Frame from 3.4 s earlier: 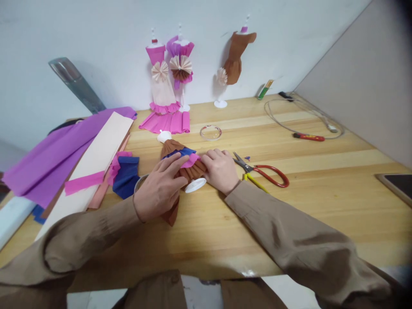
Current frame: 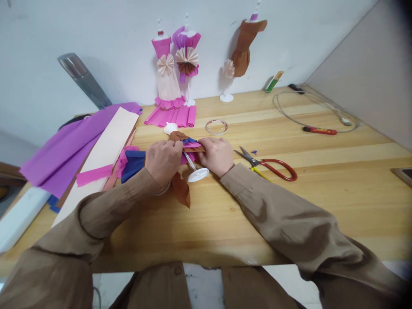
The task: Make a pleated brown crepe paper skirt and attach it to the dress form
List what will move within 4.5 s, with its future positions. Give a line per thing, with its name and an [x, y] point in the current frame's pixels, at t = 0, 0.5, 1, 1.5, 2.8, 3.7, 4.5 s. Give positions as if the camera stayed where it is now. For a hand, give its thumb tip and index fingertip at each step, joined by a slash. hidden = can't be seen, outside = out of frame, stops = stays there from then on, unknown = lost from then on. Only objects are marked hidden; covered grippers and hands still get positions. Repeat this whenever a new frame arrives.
left hand: [175, 150]/[176, 152] [176, 142]/[176, 143] [179, 137]/[179, 137] [180, 137]/[180, 138] [178, 143]/[180, 145] [179, 145]/[179, 149] [200, 135]/[206, 140]
right hand: [199, 150]/[199, 147] [201, 150]/[201, 148] [203, 148]/[201, 147] [192, 145]/[200, 144] [209, 155]/[208, 154] [184, 164]/[177, 151] [182, 166]/[181, 153]

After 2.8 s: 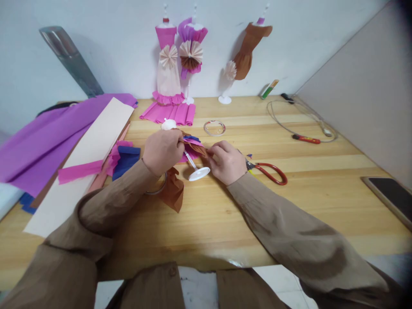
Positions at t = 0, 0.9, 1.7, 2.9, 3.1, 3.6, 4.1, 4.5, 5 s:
small white dress form with brown, blue and pink pleated paper dress: [187, 145] [187, 146] [186, 149] [186, 151] [186, 152] [187, 148] [185, 151] [183, 151] [182, 155]
left hand: [178, 141]/[179, 144] [179, 144]/[178, 148] [202, 135]/[206, 140] [202, 139]/[209, 142] [206, 140]/[212, 146] [204, 125]/[206, 137] [209, 140]/[209, 149] [177, 115]/[180, 128] [158, 187]/[157, 191]
right hand: [209, 156]/[206, 155] [183, 164]/[176, 150] [181, 166]/[179, 152] [187, 160]/[184, 153] [189, 158]/[186, 152] [195, 168]/[199, 174] [194, 161]/[188, 148] [194, 172]/[197, 176] [201, 181]/[197, 171]

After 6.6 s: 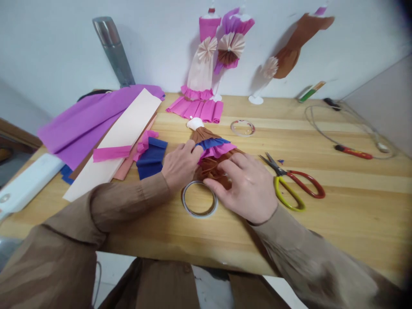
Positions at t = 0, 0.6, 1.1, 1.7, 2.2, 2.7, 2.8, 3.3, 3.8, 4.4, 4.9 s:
left hand: [201, 159]/[197, 156] [191, 156]/[189, 158] [191, 155]/[187, 159] [202, 156]/[196, 166] [196, 160]/[192, 164] [197, 151]/[199, 150] [196, 147]/[197, 149] stops
right hand: [207, 177]/[220, 173] [226, 171]/[228, 180] [227, 172]/[228, 181] [231, 170]/[229, 177] [231, 170]/[231, 178] [224, 174]/[224, 179] [223, 175]/[224, 181] [211, 181]/[216, 174] [240, 177]/[231, 161] [228, 169]/[221, 150] [217, 163]/[209, 152]

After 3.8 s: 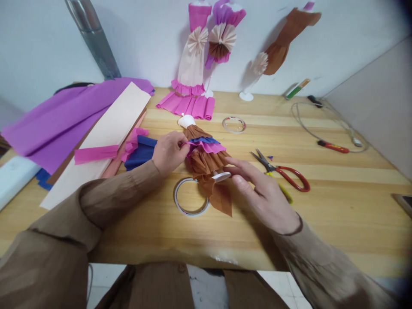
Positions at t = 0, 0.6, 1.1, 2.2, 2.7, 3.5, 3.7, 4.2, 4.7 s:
small white dress form with brown, blue and pink pleated paper dress: [205, 148] [204, 147] [203, 145] [201, 144] [201, 144] [199, 144] stops
left hand: [186, 144]/[185, 149] [188, 146]/[187, 150] [188, 145]/[188, 150] [187, 144]/[187, 149] [185, 143]/[182, 146] [190, 148]/[176, 155] [187, 151]/[176, 157] [189, 154]/[176, 159] [192, 155]/[176, 160]
right hand: [232, 176]/[224, 159] [221, 168]/[213, 149] [209, 162]/[201, 151] [204, 146]/[199, 157] [208, 143]/[204, 156] [206, 147]/[198, 148] [205, 151]/[197, 143] [201, 162]/[189, 147] [201, 159]/[191, 144]

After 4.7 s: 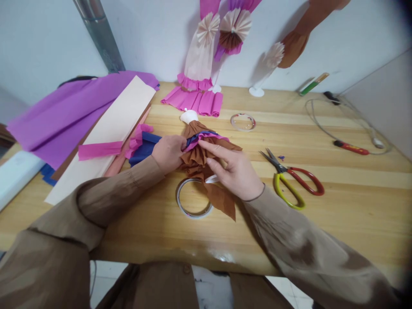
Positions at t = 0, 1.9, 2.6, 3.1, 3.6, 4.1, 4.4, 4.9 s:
left hand: [198, 153]/[182, 158] [180, 161]/[178, 161] [190, 141]/[187, 146] [189, 137]/[184, 145] [192, 143]/[192, 150] unknown
right hand: [209, 158]/[198, 142] [191, 169]/[191, 136] [192, 172]/[193, 151] [193, 164]/[198, 146] [190, 163]/[194, 150] [192, 168]/[194, 156] [191, 169]/[194, 157] [192, 170]/[189, 147]

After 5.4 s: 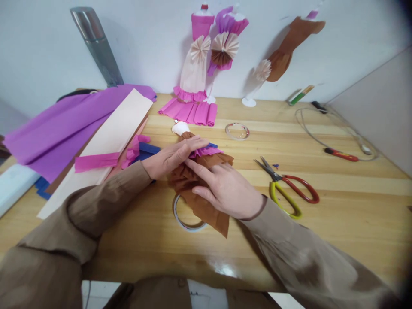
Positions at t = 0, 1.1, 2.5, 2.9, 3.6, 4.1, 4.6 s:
small white dress form with brown, blue and pink pleated paper dress: [202, 154] [197, 154] [198, 155] [198, 154] [199, 149] [200, 144] [198, 156]
roll of white double-sided tape: [191, 211] [191, 211] [192, 213] [188, 209] [230, 197] [235, 191] [210, 168]
left hand: [189, 147]/[209, 144] [194, 135]/[191, 149] [196, 233]/[179, 227] [190, 225]/[186, 227] [229, 218]/[226, 224] [218, 188]/[226, 189] [216, 154]/[206, 159]
right hand: [193, 186]/[186, 160] [196, 180]/[189, 154] [207, 186]/[201, 176] [211, 183]/[203, 180] unknown

